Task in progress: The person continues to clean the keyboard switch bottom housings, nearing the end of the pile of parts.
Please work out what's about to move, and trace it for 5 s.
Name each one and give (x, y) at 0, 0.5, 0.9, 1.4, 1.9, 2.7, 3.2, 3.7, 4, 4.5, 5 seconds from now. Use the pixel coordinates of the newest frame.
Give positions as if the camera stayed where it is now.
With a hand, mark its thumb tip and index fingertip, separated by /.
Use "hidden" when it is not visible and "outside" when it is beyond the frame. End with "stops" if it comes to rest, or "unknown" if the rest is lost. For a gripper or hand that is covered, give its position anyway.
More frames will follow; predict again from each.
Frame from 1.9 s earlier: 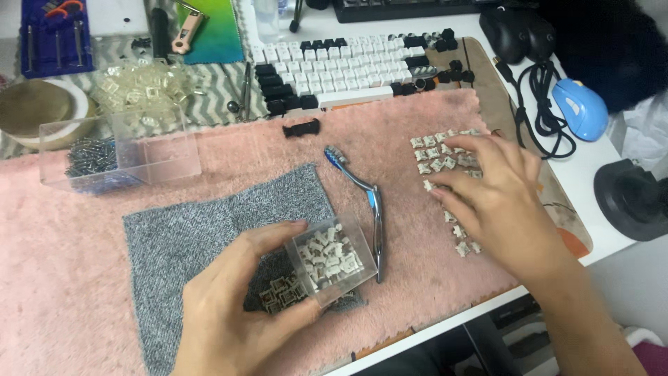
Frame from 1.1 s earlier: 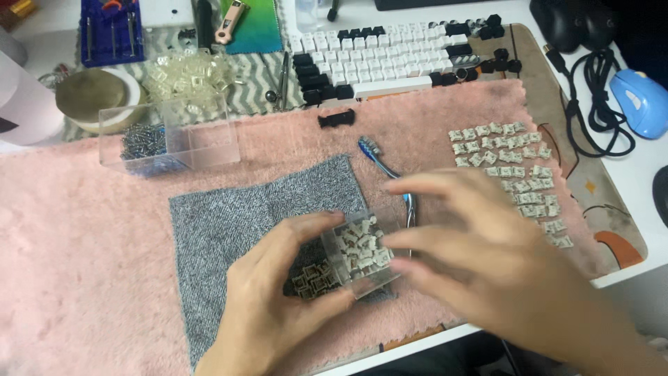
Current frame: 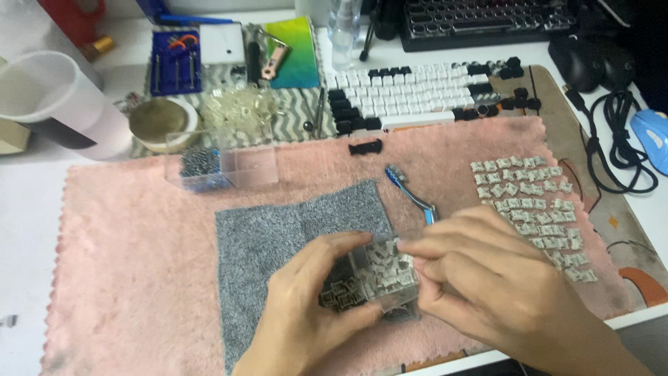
small clear plastic box: (386, 273) (383, 272) (389, 272) (395, 268) (396, 268) (396, 275) (393, 278) (398, 276) (399, 278) (402, 275) (403, 273)
white switch bottom housing: (405, 254) (400, 261) (420, 264) (500, 220) stops
white switch bottom housing: hidden hidden hidden hidden hidden hidden hidden (426, 279) (426, 275) (510, 235) (500, 231)
left hand: (388, 300)/(368, 240) (389, 303)/(368, 241) (389, 303)/(367, 240) (390, 295)/(370, 238) (395, 297)/(372, 239) (401, 308)/(380, 247) (405, 307)/(379, 246) (401, 305)/(378, 245) (402, 311)/(379, 248) (402, 304)/(378, 245) (403, 305)/(379, 245)
right hand: (419, 264)/(429, 279) (403, 273)/(407, 272) (421, 273)/(426, 263) (500, 232)/(510, 216) (497, 232)/(505, 215) (420, 290)/(415, 279) (406, 283)/(426, 287) (431, 281)/(427, 284) (423, 278)/(426, 277) (519, 244)/(515, 243) (502, 235)/(505, 235)

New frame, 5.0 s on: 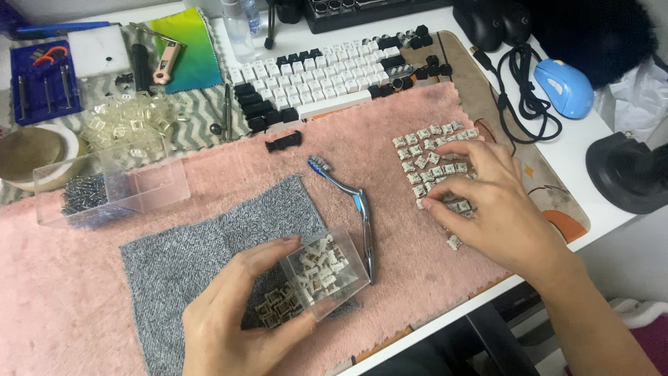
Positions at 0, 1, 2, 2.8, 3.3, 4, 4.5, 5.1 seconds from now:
small clear plastic box: (326, 270) (327, 273) (324, 286) (322, 283) (326, 281) (332, 279) (334, 278) (327, 285)
white switch bottom housing: hidden hidden (326, 274) (334, 276) (332, 280) (431, 220) (430, 214) (430, 214)
left hand: (332, 302)/(295, 247) (329, 303)/(296, 248) (335, 308)/(303, 253) (327, 310)/(301, 252) (329, 310)/(299, 254) (335, 309)/(302, 253) (336, 311)/(301, 255) (334, 317)/(306, 256)
right hand: (427, 206)/(431, 205) (372, 273)/(369, 261) (357, 273)/(345, 266) (337, 291)/(325, 266) (330, 300)/(332, 278) (431, 223)/(431, 212) (420, 244)/(417, 225) (362, 291)/(352, 292)

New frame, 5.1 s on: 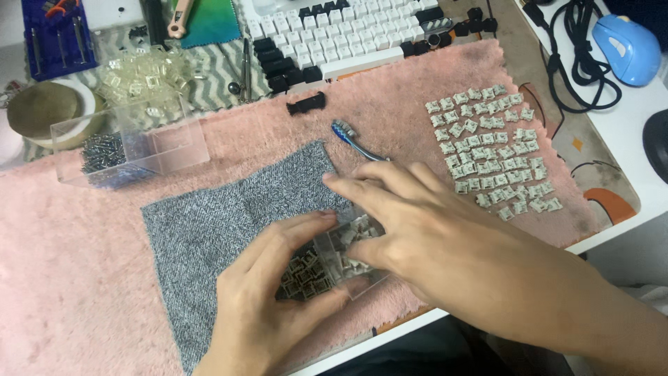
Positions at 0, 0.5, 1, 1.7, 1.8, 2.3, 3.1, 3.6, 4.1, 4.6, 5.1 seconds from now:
small clear plastic box: (354, 254) (351, 252) (350, 251) (420, 282) (429, 292) (434, 292) (415, 310) (422, 293) (417, 291) (426, 287) (429, 287)
white switch bottom housing: hidden (368, 236) (347, 244) (505, 227) (507, 187) (476, 205) stops
white switch bottom housing: hidden hidden hidden hidden hidden hidden hidden (444, 300) (441, 295) (491, 224) (495, 226)
left hand: (360, 287)/(332, 222) (360, 283)/(329, 222) (356, 282)/(326, 214) (419, 314)/(384, 247) (432, 323)/(398, 257) (442, 321)/(398, 264) (435, 326)/(394, 272) (434, 327)/(394, 266) (428, 320)/(388, 263) (434, 316)/(389, 262) (437, 327)/(392, 268)
right hand: (388, 262)/(377, 263) (373, 240)/(380, 241) (371, 256)/(345, 243) (513, 244)/(515, 243) (500, 209)/(528, 191) (474, 220)/(484, 204) (403, 299)/(381, 255) (438, 304)/(455, 305) (446, 315)/(438, 300) (491, 234)/(492, 221) (499, 289)/(494, 277)

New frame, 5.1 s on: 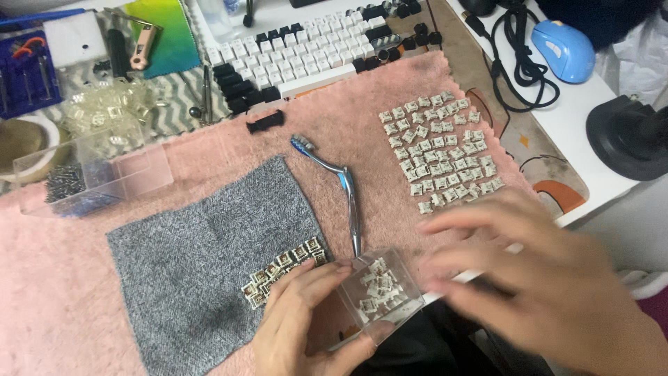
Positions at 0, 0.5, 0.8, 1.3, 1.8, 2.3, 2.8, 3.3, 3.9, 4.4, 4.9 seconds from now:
small clear plastic box: (380, 289) (366, 302) (360, 301) (359, 301) (360, 294) (370, 291) (373, 290) (372, 291) (367, 301) stops
white switch bottom housing: hidden hidden hidden hidden (370, 326) (453, 262) (417, 230) hidden hidden (409, 233) (409, 233)
white switch bottom housing: hidden hidden hidden hidden hidden hidden hidden hidden hidden (374, 297) (397, 308)
left hand: (391, 327)/(344, 274) (390, 330)/(345, 277) (387, 326)/(337, 276) (375, 326)/(334, 273) (376, 321)/(333, 271) (380, 328)/(334, 271) (383, 319)/(336, 271) (386, 322)/(339, 273) (388, 328)/(343, 274) (383, 331)/(342, 275) (383, 331)/(340, 275)
right hand: (436, 284)/(431, 273) (382, 295)/(395, 285) (378, 322)/(368, 305) (377, 315)/(353, 313) (372, 325)/(367, 317) (448, 281)/(460, 271) (417, 239)/(419, 229) (398, 303)/(384, 283) (371, 291)/(392, 290) (376, 307)/(387, 312) (399, 330)/(404, 308)

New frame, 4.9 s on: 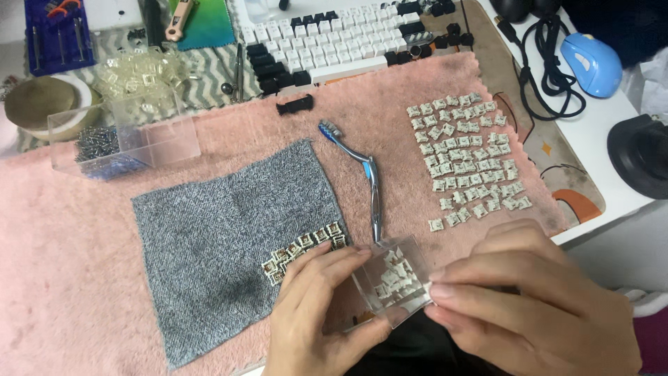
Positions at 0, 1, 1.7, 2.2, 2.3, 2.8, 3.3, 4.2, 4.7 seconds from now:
white switch bottom housing: (428, 291) (430, 209) hidden hidden hidden hidden (432, 208) stops
white switch bottom housing: hidden hidden hidden hidden hidden (403, 275) (437, 186) (425, 187) (424, 186)
right hand: (428, 313)/(437, 291) (434, 220)/(432, 213) (410, 279)/(405, 264) (402, 289)/(413, 287) (389, 285)/(403, 276) (410, 291)/(407, 273) (444, 202)/(439, 176) (433, 206)/(427, 189) (437, 248)/(439, 225)

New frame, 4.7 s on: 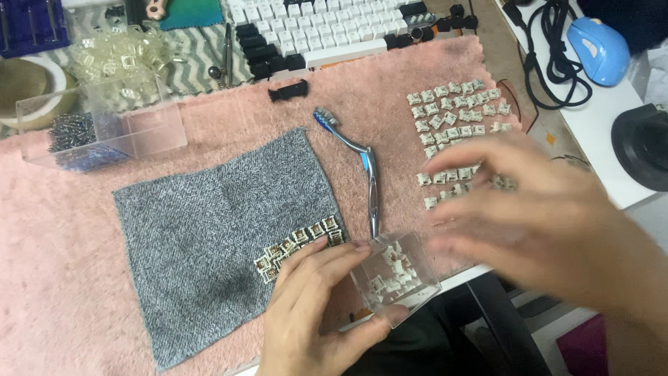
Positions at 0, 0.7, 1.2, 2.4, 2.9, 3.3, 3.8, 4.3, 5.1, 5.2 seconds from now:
white switch bottom housing: hidden hidden hidden (404, 287) (399, 273) (396, 275) (431, 152) (421, 167) (426, 167) (427, 166)
left hand: (407, 312)/(367, 255) (406, 313)/(368, 255) (408, 313)/(369, 255) (398, 310)/(362, 255) (402, 311)/(360, 254) (395, 306)/(359, 252) (402, 300)/(359, 251) (404, 300)/(360, 252) (403, 312)/(361, 250) (402, 311)/(360, 252)
right hand: (439, 246)/(442, 221) (381, 296)/(408, 298) (408, 277)/(406, 267) (391, 295)/(407, 278) (423, 303)/(395, 282) (403, 312)/(396, 290) (434, 159)/(426, 146) (426, 176)/(415, 167) (391, 279)/(406, 274) (387, 289)/(398, 283)

